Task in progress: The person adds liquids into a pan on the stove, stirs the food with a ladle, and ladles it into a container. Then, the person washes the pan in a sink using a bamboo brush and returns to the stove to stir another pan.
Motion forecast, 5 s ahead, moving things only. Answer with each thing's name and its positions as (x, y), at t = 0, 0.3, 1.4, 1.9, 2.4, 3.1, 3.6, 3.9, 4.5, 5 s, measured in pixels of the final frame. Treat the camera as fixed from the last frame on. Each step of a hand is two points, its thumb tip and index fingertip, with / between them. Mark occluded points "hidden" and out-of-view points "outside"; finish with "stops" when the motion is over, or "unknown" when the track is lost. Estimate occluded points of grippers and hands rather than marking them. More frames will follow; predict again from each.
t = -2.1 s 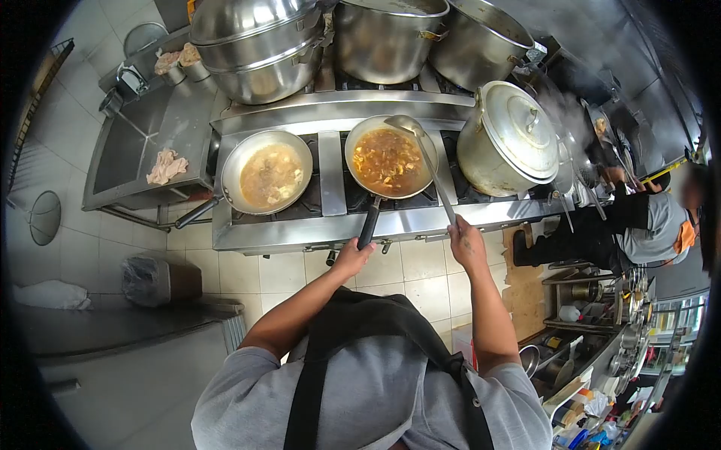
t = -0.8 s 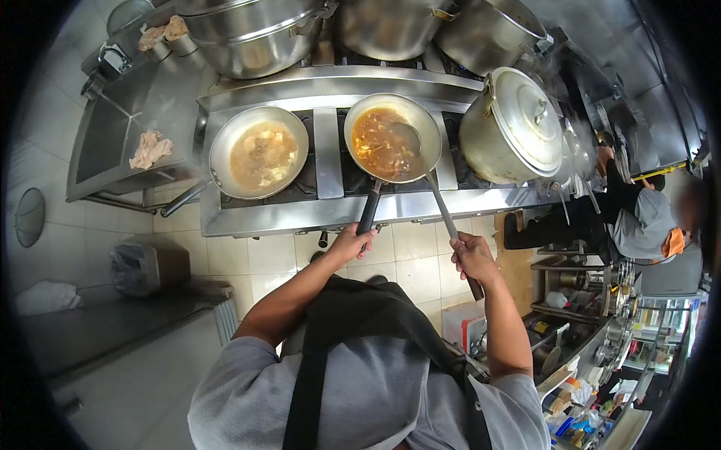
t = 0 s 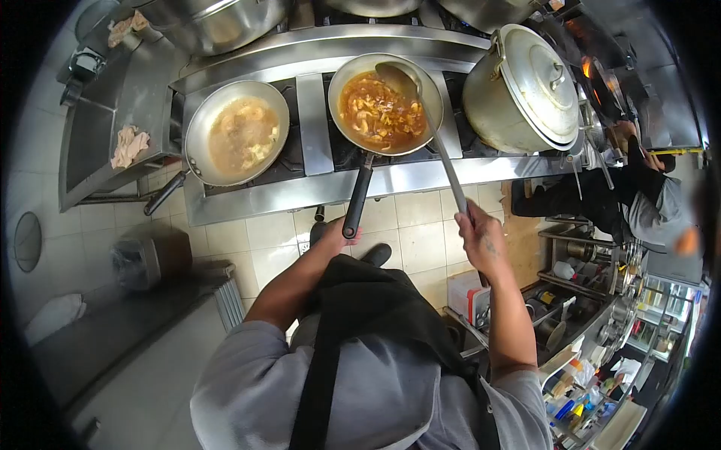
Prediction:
metal wok pan with black handle: (384, 106) (384, 106) (384, 106) (384, 106) (384, 106) (398, 129) (459, 246) (457, 362) (437, 448) (439, 449)
long metal ladle with wooden handle: (442, 152) (433, 140) (457, 144) (438, 179) (433, 132) (417, 219) (448, 372) outside outside outside
left hand: (348, 215)/(357, 221) (368, 197)/(374, 202) (372, 194)/(380, 192) (387, 193)/(384, 197) (339, 192)/(375, 206) (336, 228)/(332, 218) (342, 321)/(346, 312) (352, 406)/(358, 401) outside outside
right hand: (462, 216)/(461, 207) (456, 201)/(463, 187) (480, 207)/(482, 196) (473, 248)/(472, 234) (454, 198)/(459, 185) (415, 301)/(420, 290) (398, 403)/(410, 396) outside outside outside

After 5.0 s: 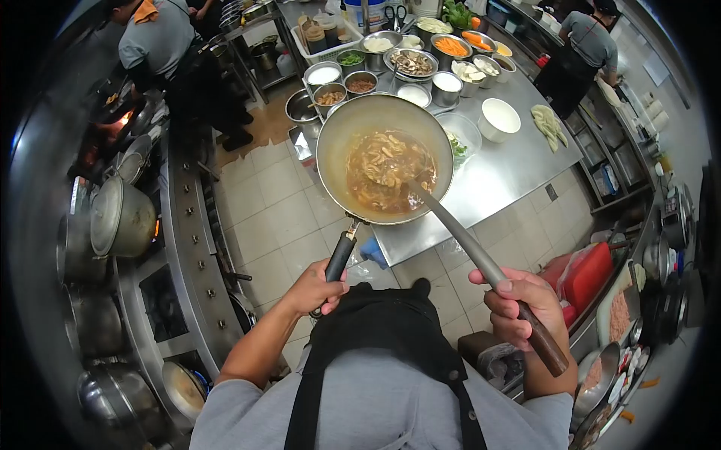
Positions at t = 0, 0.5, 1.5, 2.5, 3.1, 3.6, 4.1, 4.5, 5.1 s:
metal wok pan with black handle: (383, 160) (391, 148) (370, 165) (364, 157) (359, 158) (373, 155) (379, 149) (364, 149) (378, 143)
long metal ladle with wooden handle: (460, 234) (528, 189) (547, 167) (510, 185) (449, 221) (482, 206) (534, 165) (511, 189) (497, 190)
left hand: (345, 290)/(338, 282) (408, 279)/(399, 274) (419, 292)/(410, 287) (379, 291)/(371, 284) (375, 291)/(366, 285) (392, 282)/(383, 279) (402, 271)/(394, 267) (389, 274)/(381, 268) (383, 269)/(376, 264)
right hand: (507, 284)/(480, 277) (573, 223)/(549, 224) (581, 199)/(564, 198) (529, 255)/(518, 245) (497, 269)/(480, 263) (548, 238)/(520, 240) (583, 211)/(560, 204) (527, 248)/(522, 236) (522, 251)/(511, 240)

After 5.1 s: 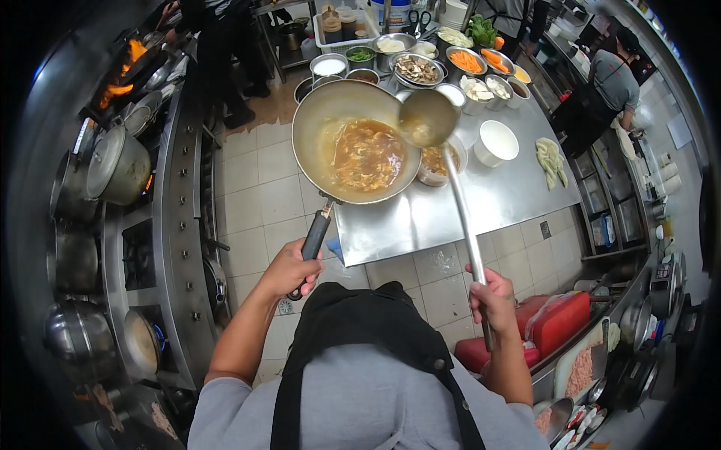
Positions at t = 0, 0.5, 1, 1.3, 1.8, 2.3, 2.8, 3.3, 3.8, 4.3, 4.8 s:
metal wok pan with black handle: (356, 143) (346, 142) (351, 141) (359, 133) (370, 115) (411, 99) (442, 91) (436, 89) (448, 94) (450, 100) (329, 84)
long metal ladle with wooden handle: (463, 214) (413, 235) (437, 219) (492, 200) (482, 215) (480, 203) (485, 158) (469, 178) (486, 192) (499, 198) (446, 174)
left hand: (322, 267)/(317, 260) (319, 266)/(315, 259) (332, 266)/(327, 261) (336, 259)/(331, 253) (335, 242)/(329, 235) (356, 214)/(350, 211) (359, 197)/(356, 188) (352, 198)/(350, 190) (358, 200)/(353, 195) (364, 206)/(359, 203) (346, 228)/(346, 220)
right hand: (474, 284)/(467, 270) (452, 296)/(436, 286) (504, 274)/(473, 268) (540, 261)/(515, 250) (481, 282)/(481, 270) (479, 282)/(483, 264) (485, 239)/(500, 216) (488, 257)/(498, 231) (518, 268)/(523, 243) (535, 271)/(538, 247) (457, 256)/(459, 231)

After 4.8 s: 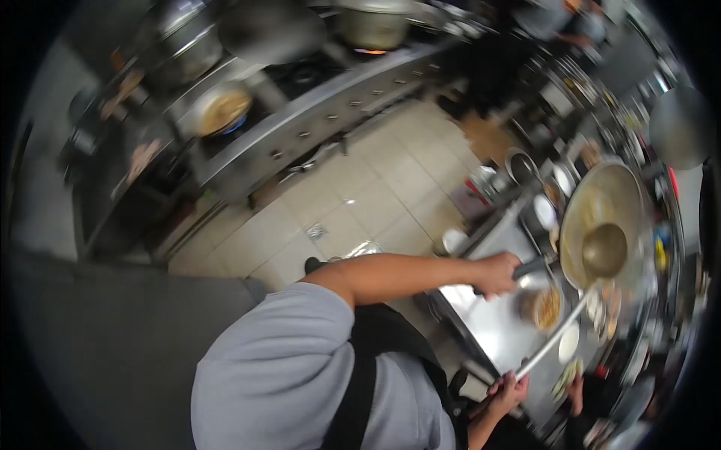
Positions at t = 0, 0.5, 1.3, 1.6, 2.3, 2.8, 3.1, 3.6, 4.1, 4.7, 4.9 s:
metal wok pan with black handle: (604, 228) (358, 16) (101, 97) (90, 120) (89, 112) (85, 127) (84, 151) (93, 177) (109, 183) (127, 192) (123, 190)
long metal ladle with wooden handle: (562, 328) (374, 90) (141, 118) (131, 128) (117, 119) (109, 143) (106, 159) (100, 168) (104, 163) (91, 159) (89, 155)
left hand: (509, 287)/(511, 283) (297, 146)/(297, 139) (130, 142)/(127, 142) (122, 155)/(120, 154) (110, 142)/(108, 141) (103, 160)/(103, 160) (101, 177)/(101, 178) (98, 195)/(98, 197) (105, 208)/(104, 210) (116, 225)/(117, 229) (110, 206)/(112, 209)
right hand: (512, 372)/(524, 361) (369, 185)/(373, 163) (176, 156)/(177, 166) (201, 162)/(201, 173) (250, 119)/(261, 124) (256, 103)/(268, 101) (171, 88)/(174, 94) (105, 172)/(108, 172) (107, 175)/(111, 171) (92, 155)/(93, 160) (91, 152)/(91, 156)

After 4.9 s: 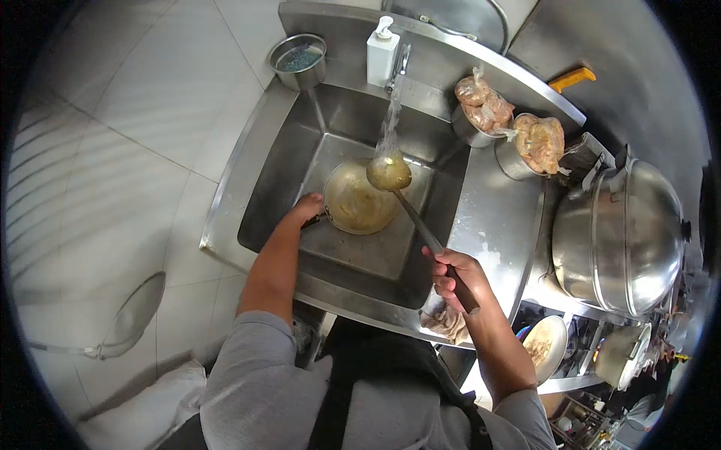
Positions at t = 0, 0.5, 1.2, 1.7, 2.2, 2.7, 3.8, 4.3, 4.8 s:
long metal ladle with wooden handle: (421, 227) (450, 222) (441, 187) (422, 192) (399, 214) (402, 218) (420, 229) (410, 222) (409, 220)
left hand: (324, 205)/(321, 204) (386, 132)/(388, 120) (410, 121)/(416, 116) (399, 123)/(403, 117) (401, 166)/(402, 150) (376, 151)/(376, 139) (375, 172)/(388, 169) (375, 162)/(386, 159) (374, 159)/(383, 154)
right hand: (441, 255)/(430, 253) (481, 284)/(480, 261) (477, 258)/(473, 223) (444, 270)/(450, 240) (399, 270)/(398, 261) (408, 285)/(406, 270) (420, 279)/(419, 265) (412, 278)/(410, 263) (411, 278)/(410, 262)

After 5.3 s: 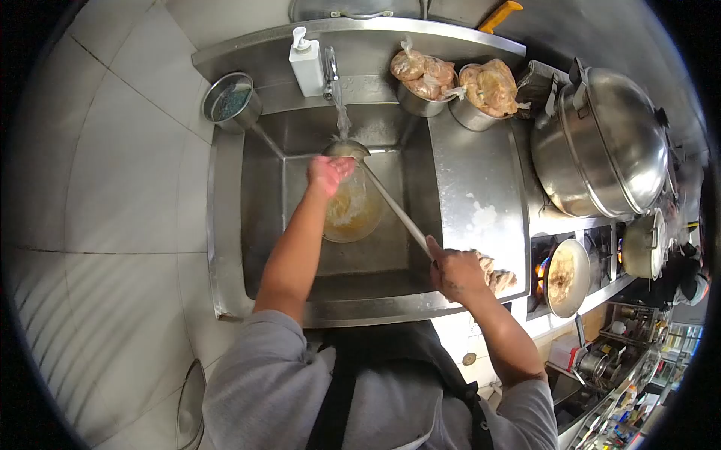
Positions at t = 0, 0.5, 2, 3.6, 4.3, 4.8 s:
long metal ladle with wooden handle: (399, 211) (431, 220) (504, 217) (509, 224) stops
crumpled pinkish-beige cloth: (497, 274) (497, 274) (349, 137) (367, 263) hidden hidden
left hand: (334, 155)/(344, 156) (339, 148)/(330, 141) (341, 121)/(343, 119) (371, 251)/(366, 245) unknown
right hand: (437, 269)/(432, 238) (477, 273)/(469, 248) (506, 282)/(517, 263) (374, 262)/(374, 252) unknown

